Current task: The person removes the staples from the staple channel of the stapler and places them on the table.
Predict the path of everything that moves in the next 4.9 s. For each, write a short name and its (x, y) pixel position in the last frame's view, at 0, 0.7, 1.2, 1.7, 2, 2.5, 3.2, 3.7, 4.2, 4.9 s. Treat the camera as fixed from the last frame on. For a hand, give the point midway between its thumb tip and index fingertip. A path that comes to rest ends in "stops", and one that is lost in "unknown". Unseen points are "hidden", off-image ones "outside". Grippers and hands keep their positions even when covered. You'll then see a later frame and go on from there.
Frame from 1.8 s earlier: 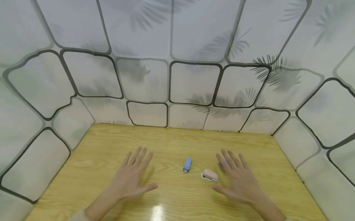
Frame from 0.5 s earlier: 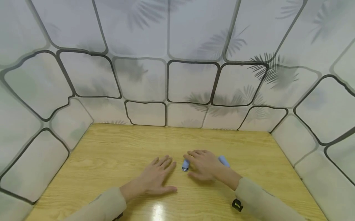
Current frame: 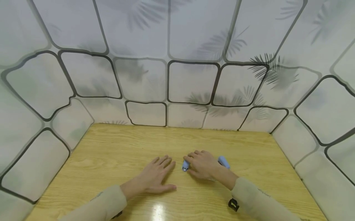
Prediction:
small blue stapler: (186, 165) (174, 169) (163, 168) (162, 168) (161, 168) (161, 168) (161, 167) stops
left hand: (176, 173) (166, 174) (159, 171) (158, 171) (158, 171) (158, 172) (156, 173) (154, 175) stops
right hand: (186, 164) (175, 167) (166, 167) (162, 167) (161, 168) (160, 168) (163, 165) (165, 162) (167, 159) (168, 156)

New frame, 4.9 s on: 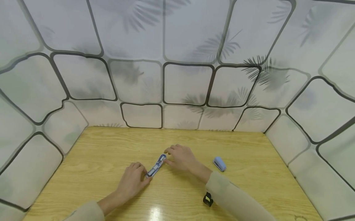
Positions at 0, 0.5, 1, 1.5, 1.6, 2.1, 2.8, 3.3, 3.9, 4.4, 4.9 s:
silver strip of staples: hidden hidden hidden hidden hidden hidden (151, 171) (155, 171) (148, 191) (146, 195) (146, 195)
right hand: (164, 157) (164, 160) (161, 164) (154, 169) (153, 170) (152, 171) (152, 172) (158, 171) (149, 189) (150, 188) (164, 184)

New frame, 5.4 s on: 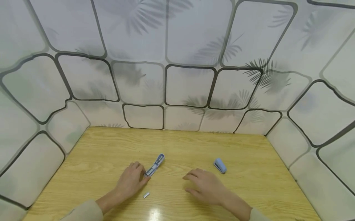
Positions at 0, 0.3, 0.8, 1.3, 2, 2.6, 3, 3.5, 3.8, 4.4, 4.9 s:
small pink stapler: (206, 176) (206, 176) (203, 176) (201, 175) (187, 177) (179, 177) (178, 177) (178, 177) (179, 176) (181, 173) (182, 172)
left hand: (147, 177) (147, 177) (148, 177) (148, 177) (162, 177) (174, 181) stops
right hand: (185, 183) (199, 174) (206, 176) (202, 174) (188, 174) (179, 174) (180, 174) (181, 172) (180, 174) (183, 168) (185, 165)

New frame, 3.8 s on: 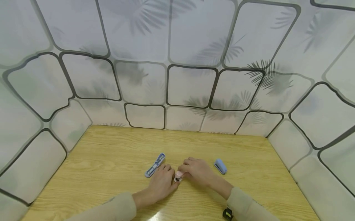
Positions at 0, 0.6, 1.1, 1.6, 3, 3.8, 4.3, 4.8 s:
small pink stapler: (179, 176) (181, 173) (182, 172) (181, 170) stops
right hand: (180, 174) (183, 168) (186, 165) (186, 162) (192, 165) (179, 172) (176, 173) (177, 174)

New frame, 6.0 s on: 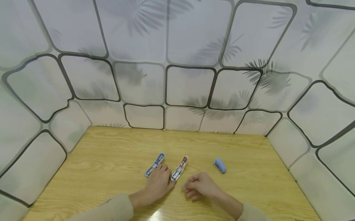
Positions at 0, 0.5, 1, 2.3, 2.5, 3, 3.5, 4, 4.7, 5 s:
small blue stapler: (220, 166) (220, 166) (220, 166) (220, 166) (220, 164) (220, 164) (219, 165) (215, 172) (207, 181) (205, 181)
silver strip of staples: (184, 188) (176, 194) (176, 194) (176, 194) (176, 194) (176, 194) (176, 194) hidden hidden hidden
left hand: (173, 180) (173, 180) (173, 180) (173, 180) (172, 180) (173, 178) (173, 180) (186, 178) (198, 188) (199, 186)
right hand: (184, 186) (177, 193) (182, 186) (217, 163) (219, 163) (220, 165) (220, 167) (217, 172) (207, 180) (205, 181)

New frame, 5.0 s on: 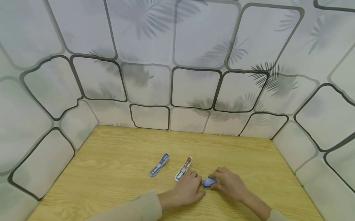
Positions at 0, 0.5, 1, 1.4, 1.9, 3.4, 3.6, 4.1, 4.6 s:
right hand: (209, 182) (209, 184) (209, 184) (209, 184) (209, 183) (218, 175) (218, 174) (215, 170) (216, 168)

